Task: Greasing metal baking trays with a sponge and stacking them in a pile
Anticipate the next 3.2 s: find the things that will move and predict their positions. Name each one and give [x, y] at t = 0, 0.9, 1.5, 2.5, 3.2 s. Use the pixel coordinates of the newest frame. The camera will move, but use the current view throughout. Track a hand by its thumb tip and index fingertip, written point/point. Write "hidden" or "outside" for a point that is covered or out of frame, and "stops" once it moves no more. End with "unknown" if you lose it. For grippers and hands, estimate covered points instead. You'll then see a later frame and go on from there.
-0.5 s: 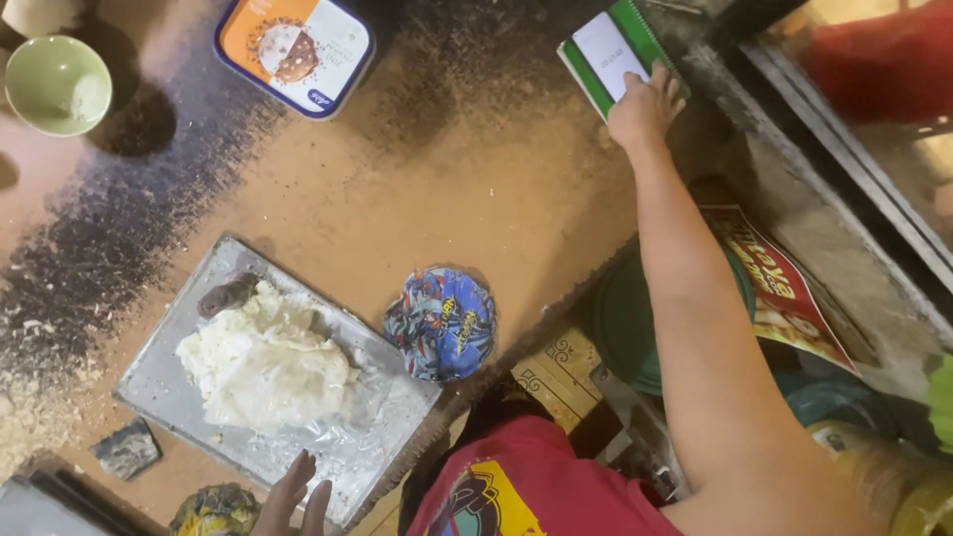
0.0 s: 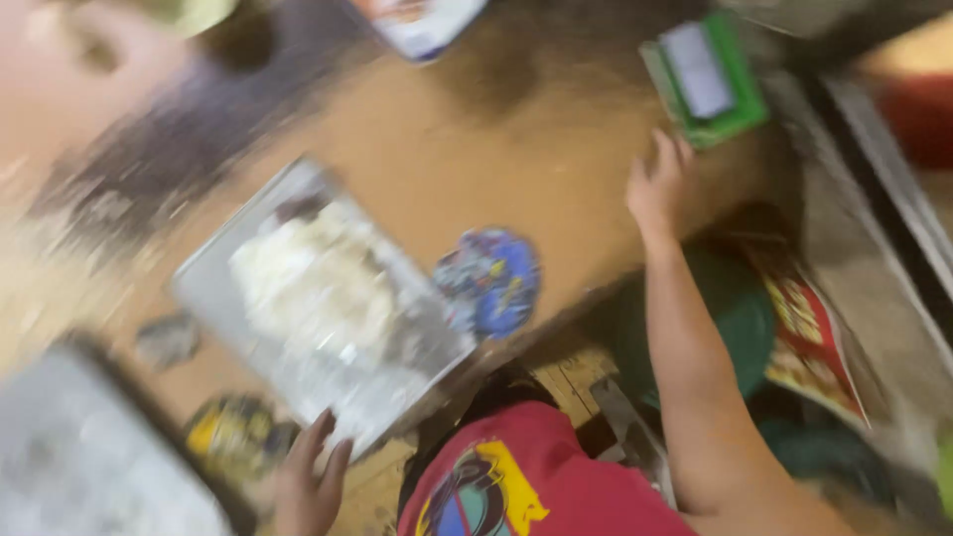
small dark grey square scraper pad: [167, 341] [167, 341] [128, 350] outside outside
left hand: [346, 445]/[330, 414] outside outside outside outside
right hand: [640, 160]/[657, 132] [189, 468]/[167, 462] [136, 346]/[136, 341] outside outside

